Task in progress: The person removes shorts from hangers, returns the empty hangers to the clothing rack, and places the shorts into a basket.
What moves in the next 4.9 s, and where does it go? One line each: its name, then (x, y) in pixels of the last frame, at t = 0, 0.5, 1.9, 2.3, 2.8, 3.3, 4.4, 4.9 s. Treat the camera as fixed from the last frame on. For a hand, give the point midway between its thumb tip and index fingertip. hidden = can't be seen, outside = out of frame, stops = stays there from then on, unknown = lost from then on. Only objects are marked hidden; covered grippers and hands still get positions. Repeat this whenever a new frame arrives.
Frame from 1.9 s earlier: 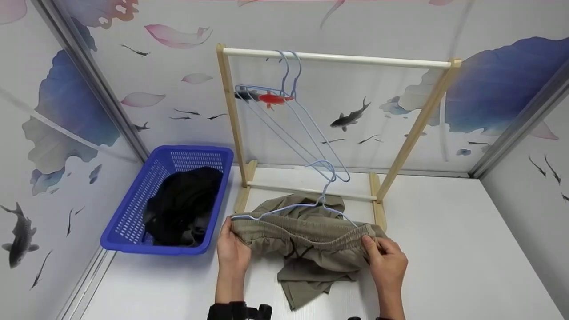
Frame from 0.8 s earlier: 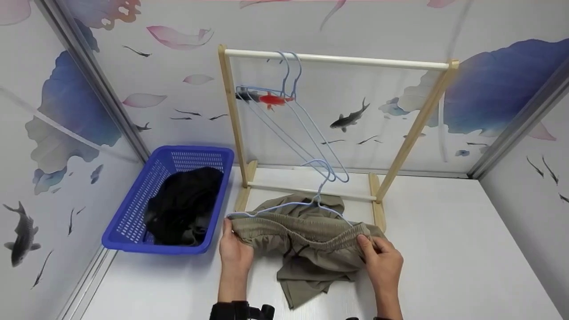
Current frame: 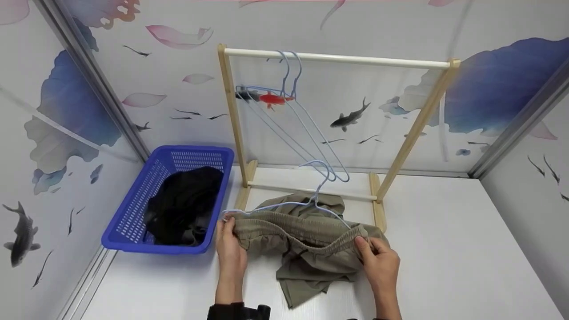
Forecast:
light blue wire hanger: (305, 215) (302, 220) (295, 228) (294, 228) (293, 226) (291, 226) (285, 222) (284, 221)
left hand: (238, 215) (241, 213) (297, 216) (297, 218) (295, 216) (294, 216) (288, 211) (287, 210)
right hand: (363, 243) (362, 242) (358, 242) (364, 243) (369, 238) (373, 233) (378, 235) (377, 237)

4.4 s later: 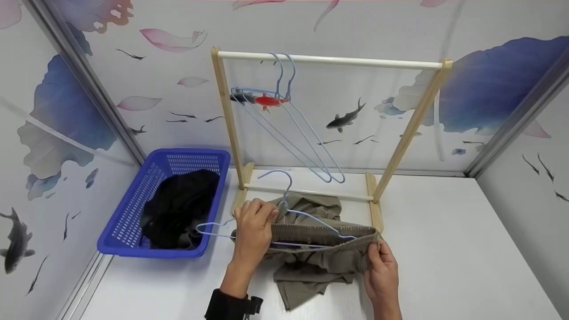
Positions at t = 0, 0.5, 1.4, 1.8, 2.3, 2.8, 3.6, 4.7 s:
right hand: (374, 235) (374, 237) (361, 241) (361, 245) (363, 245) (363, 247) (354, 245) (361, 239)

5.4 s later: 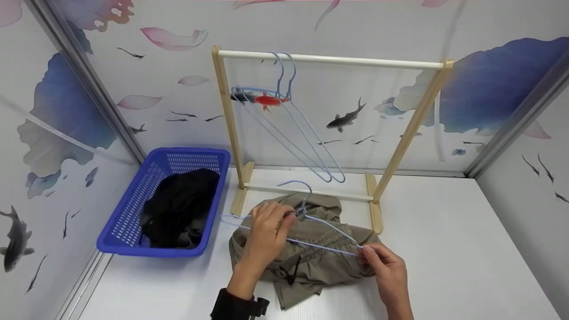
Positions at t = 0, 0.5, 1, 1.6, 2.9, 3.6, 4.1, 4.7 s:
light blue wire hanger: (300, 227) (306, 223) (317, 216) (330, 210) (351, 189) (354, 169) (353, 157) (351, 139)
left hand: (300, 215) (290, 208) (281, 213) (280, 219) (286, 218) (291, 217) stops
right hand: (365, 247) (371, 247) (380, 247) (390, 246) (409, 236) (411, 218) (411, 206) (412, 190)

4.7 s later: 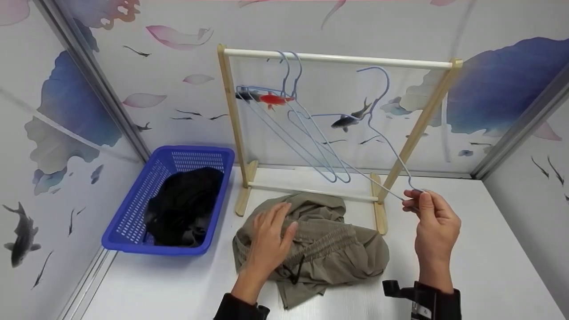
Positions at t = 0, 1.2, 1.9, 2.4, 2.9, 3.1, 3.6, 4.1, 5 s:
light blue wire hanger: (357, 140) (353, 133) (364, 129) (350, 129) stops
left hand: (299, 214) (305, 215) (306, 217) (305, 220) (306, 223) (308, 225) (312, 232) (318, 241) (323, 251)
right hand: (419, 191) (414, 175) (417, 177) (415, 193) (399, 213) (392, 219) (377, 229) (367, 233) (358, 240)

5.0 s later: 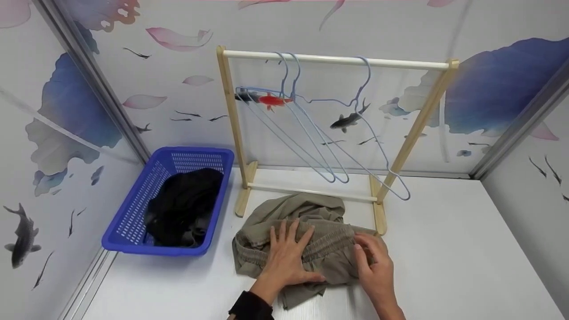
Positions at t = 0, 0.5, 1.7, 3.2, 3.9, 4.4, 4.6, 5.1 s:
khaki shorts: (308, 245) hidden (305, 245) (295, 247) (292, 246) (285, 244) (282, 241) (277, 237)
right hand: (357, 240) (350, 241) (330, 251) (319, 252) (324, 248) (332, 243) stops

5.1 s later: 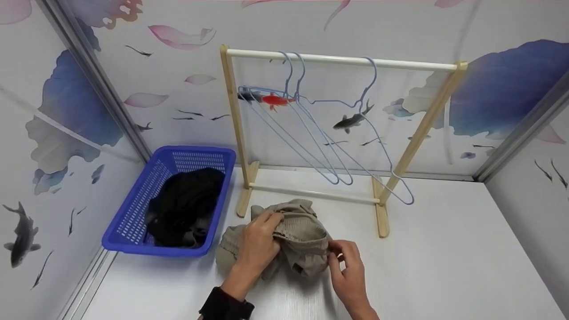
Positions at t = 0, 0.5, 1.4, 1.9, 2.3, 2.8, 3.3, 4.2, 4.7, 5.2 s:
khaki shorts: (279, 238) (274, 231) (264, 214) (252, 204) (240, 200) (223, 197) (210, 197) (199, 193) stops
left hand: (279, 227) (270, 220) (253, 200) (239, 192) (224, 186) (204, 183) (192, 180) (182, 177) (181, 176) (187, 183)
right hand: (333, 247) (331, 248) (328, 249) (329, 250) (328, 250) (323, 245) (316, 240) (306, 236) stops

